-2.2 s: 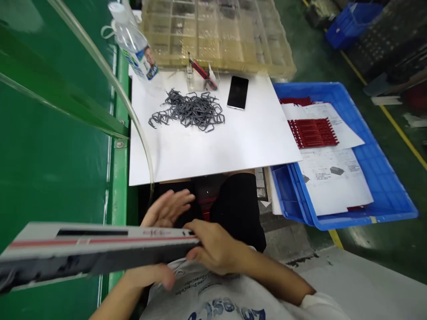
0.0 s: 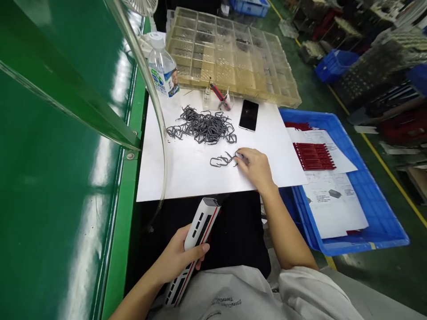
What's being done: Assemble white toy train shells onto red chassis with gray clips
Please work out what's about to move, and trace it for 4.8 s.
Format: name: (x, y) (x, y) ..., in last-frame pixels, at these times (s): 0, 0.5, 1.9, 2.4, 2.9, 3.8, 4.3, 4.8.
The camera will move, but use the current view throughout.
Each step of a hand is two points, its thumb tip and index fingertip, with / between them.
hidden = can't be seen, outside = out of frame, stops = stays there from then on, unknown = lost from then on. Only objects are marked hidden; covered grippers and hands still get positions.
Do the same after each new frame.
white toy train shell with red stripe: (192, 249) (192, 249) (206, 260) (177, 273) (104, 274) (180, 245) (187, 258) (204, 260)
gray U-shaped clip: (216, 162) (215, 162) (215, 162) (215, 162) (215, 162) (201, 159) hidden hidden
left hand: (210, 243)/(204, 244) (212, 249)/(210, 245) (214, 270)/(206, 270) (150, 268)/(181, 237) (154, 310)/(145, 268) (193, 247)/(193, 245) (203, 258)/(200, 252) (211, 270)/(206, 270)
right hand: (236, 156)/(234, 154) (226, 189)/(216, 184) (228, 255)/(221, 234) (236, 228)/(231, 205) (215, 168)/(213, 163) (200, 164)/(194, 162) (205, 245)/(188, 229) (231, 247)/(221, 236)

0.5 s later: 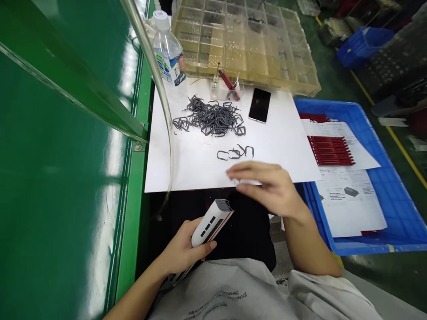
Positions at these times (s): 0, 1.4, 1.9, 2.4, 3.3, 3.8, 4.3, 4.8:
white toy train shell with red stripe: (199, 240) (212, 253) (183, 263) (114, 261) (187, 236) (194, 249) (210, 253) (217, 254)
gray U-shaped clip: (222, 156) (222, 156) (222, 156) (222, 156) (208, 152) hidden hidden hidden
left hand: (218, 242)/(216, 237) (220, 262)/(212, 260) (157, 257)/(188, 229) (161, 297)/(153, 257) (200, 239)/(200, 236) (209, 250)/(207, 244) (217, 262)/(212, 261) (219, 266)/(212, 264)
right hand: (234, 183)/(224, 177) (235, 249)/(229, 230) (243, 223)/(239, 200) (222, 161)/(220, 155) (207, 157)/(201, 154) (211, 239)/(194, 222) (239, 242)/(228, 230) (251, 247)/(238, 233)

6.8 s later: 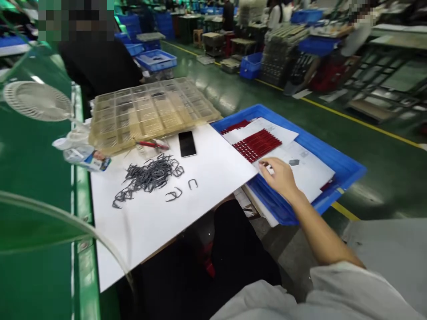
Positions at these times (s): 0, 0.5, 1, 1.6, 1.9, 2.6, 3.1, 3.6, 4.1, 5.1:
red train chassis: (266, 152) (263, 152) (268, 198) (175, 234) (179, 221) (158, 213) (153, 215) stops
right hand: (259, 166)/(255, 164) (272, 151)/(269, 155) (257, 205)/(252, 186) (201, 213)/(192, 205) (200, 205)/(197, 201) unknown

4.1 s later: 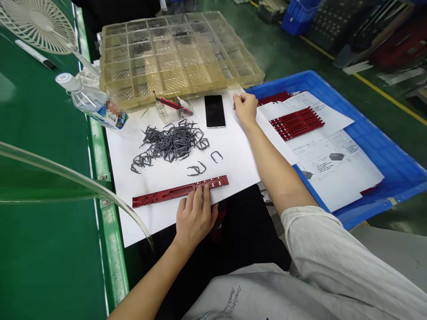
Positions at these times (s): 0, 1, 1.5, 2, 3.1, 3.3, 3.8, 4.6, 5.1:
left hand: (215, 201)/(208, 185) (215, 200)/(217, 192) (215, 202)/(218, 189) (213, 204)/(222, 187) (220, 205)/(206, 184) (221, 205)/(210, 182) (215, 206)/(217, 186) stops
right hand: (232, 92)/(232, 104) (227, 99)/(230, 109) (227, 101)/(230, 110) (226, 101)/(230, 110) (225, 104)/(229, 112) stops

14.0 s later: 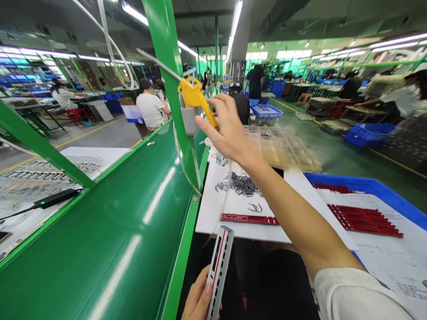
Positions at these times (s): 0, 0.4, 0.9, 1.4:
white toy train shell with red stripe: (218, 274) (262, 299) (273, 220) (263, 214)
yellow air blow gun: (197, 98) (208, 113) hidden hidden
left hand: (206, 280)/(211, 268) outside/(241, 291) (247, 221)/(246, 212) (235, 216)/(236, 206)
right hand: (193, 118)/(200, 105) (283, 291)/(280, 278) (303, 229)/(301, 219) (290, 220)/(286, 208)

